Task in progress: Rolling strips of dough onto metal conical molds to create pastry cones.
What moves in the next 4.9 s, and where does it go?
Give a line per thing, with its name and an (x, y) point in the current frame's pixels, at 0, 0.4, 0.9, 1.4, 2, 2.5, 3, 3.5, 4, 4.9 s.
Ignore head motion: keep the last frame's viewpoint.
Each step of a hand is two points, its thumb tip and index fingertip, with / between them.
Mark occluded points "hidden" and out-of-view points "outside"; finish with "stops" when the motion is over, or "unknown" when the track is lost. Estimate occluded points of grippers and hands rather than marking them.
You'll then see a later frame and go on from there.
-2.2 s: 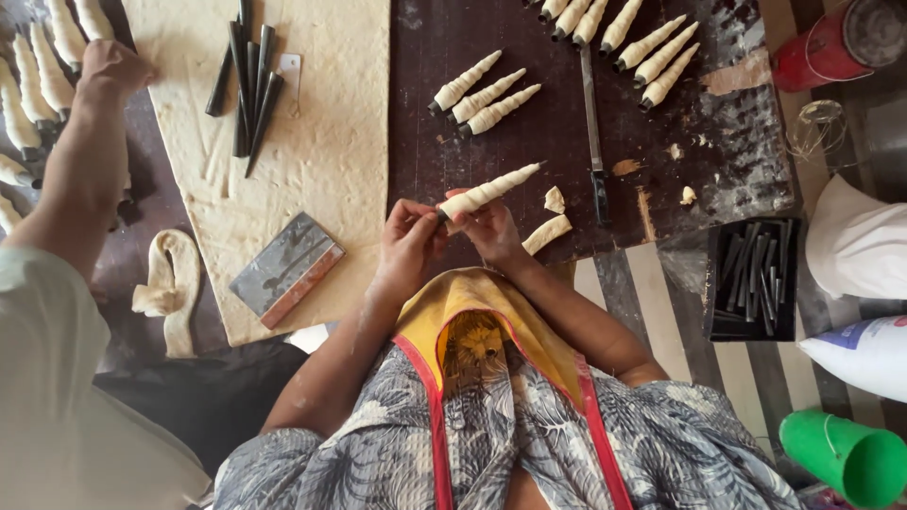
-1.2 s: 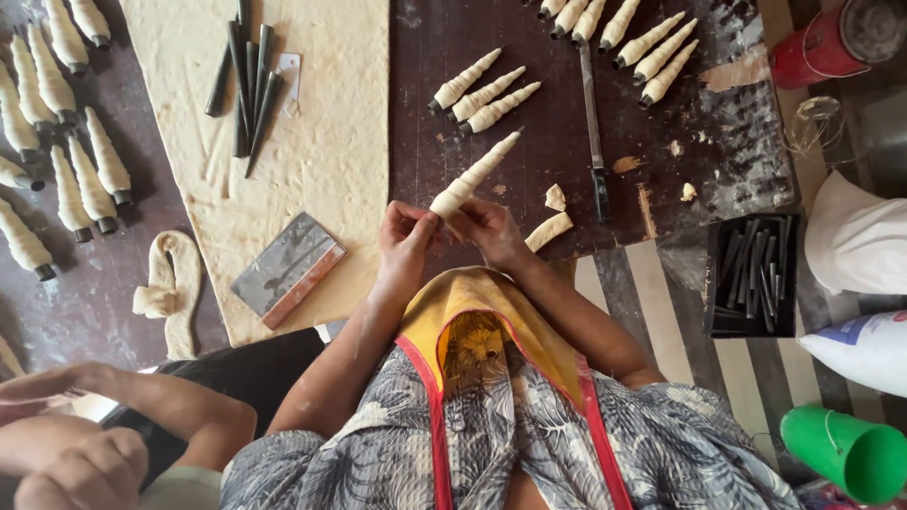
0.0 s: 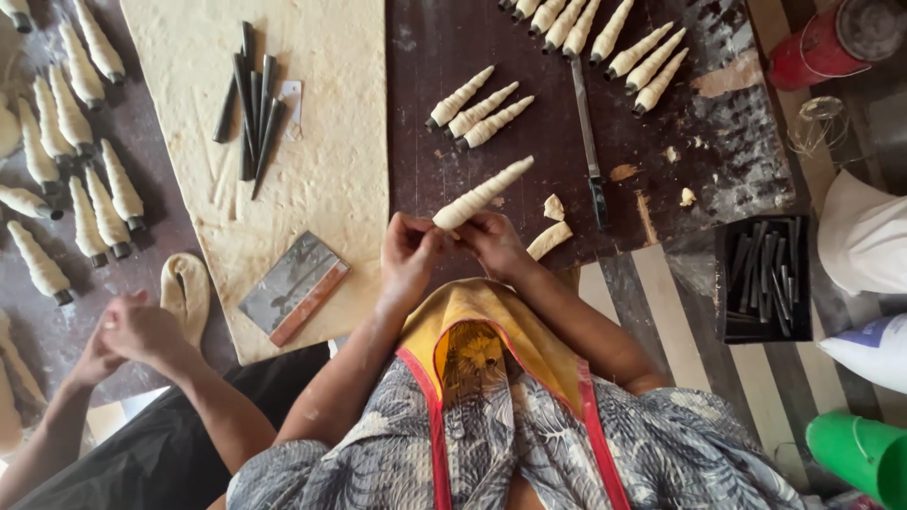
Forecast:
dough-wrapped cone mold: (482, 194) (487, 196) (486, 197) (484, 200) (533, 179) (533, 124) (569, 120) stops
metal dough scraper with wooden handle: (293, 288) (293, 288) (293, 288) (293, 288) (293, 288) (293, 288) (293, 288) (288, 276) (274, 270) (462, 228)
left hand: (438, 231)/(427, 229) (439, 231)/(432, 224) (443, 233)/(431, 227) (479, 228)/(467, 209) (518, 205)/(512, 183) (518, 149)/(517, 123) (419, 219)/(400, 195) (344, 274)/(327, 253) (299, 283)/(295, 270) (474, 253)/(466, 241)
right hand: (456, 223)/(447, 224) (457, 228)/(450, 216) (463, 226)/(455, 212) (465, 242)/(461, 230) (507, 234)/(526, 204) (547, 239)/(547, 230) (516, 212)/(512, 206) (529, 199)/(523, 196) (506, 218)/(500, 216) (506, 162)/(493, 172)

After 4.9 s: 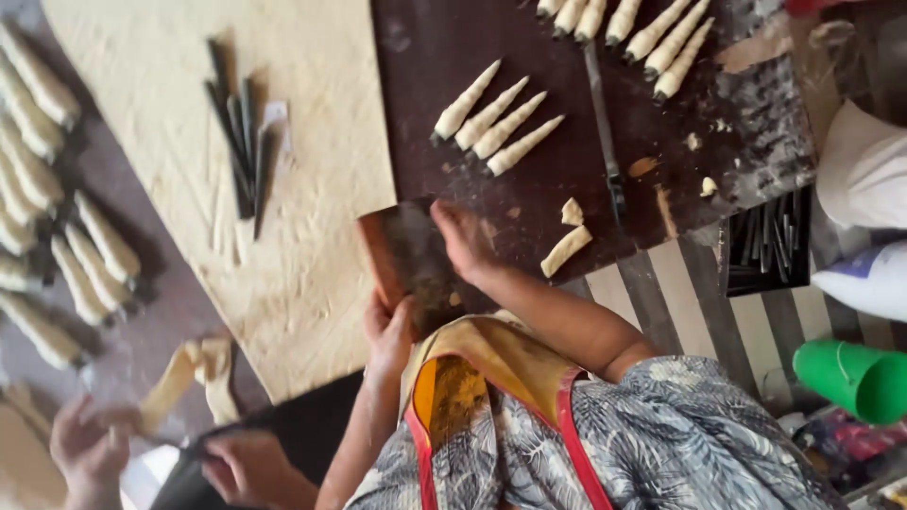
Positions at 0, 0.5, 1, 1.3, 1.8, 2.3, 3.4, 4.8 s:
metal dough scraper with wooden handle: (411, 262) outside outside (360, 84) (376, 104) (387, 225) (377, 250) (297, 28)
left hand: (415, 298)/(408, 285) (324, 7)/outside outside (368, 111)/(363, 95) (383, 146)/(364, 89) (393, 242)/(376, 192) (146, 248)/(161, 256) (312, 89)/(285, 27)
right hand: (437, 207)/(428, 215) (411, 11)/outside outside outside (389, 128)/(381, 91) (396, 201)/(386, 168) (412, 215)/(408, 204) unknown

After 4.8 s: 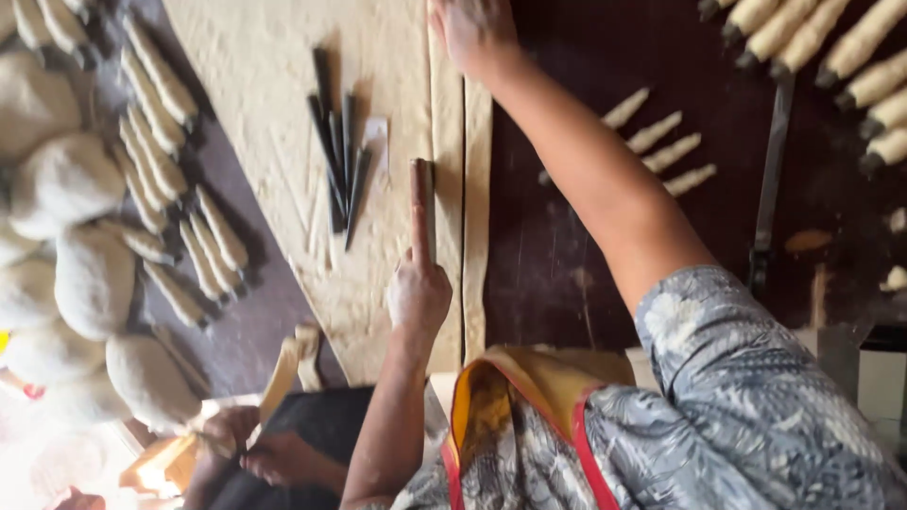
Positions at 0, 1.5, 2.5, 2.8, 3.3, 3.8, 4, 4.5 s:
metal dough scraper with wooden handle: (422, 215) (439, 434) (300, 376) (305, 397) stops
long dough strip: (478, 177) (478, 177) (478, 177) (467, 126) (455, 92) (481, 178) (474, 168) (409, 148)
dark metal cone mold: hidden hidden hidden (274, 200) (236, 164) (404, 253) (387, 309) (478, 358)
left hand: (431, 262)/(407, 202) (452, 446)/(424, 414) (324, 303)/(306, 298) (331, 221)/(312, 193) (308, 213)/(291, 192) (400, 296)/(398, 270) (442, 342)/(437, 314) (484, 378)/(482, 365)

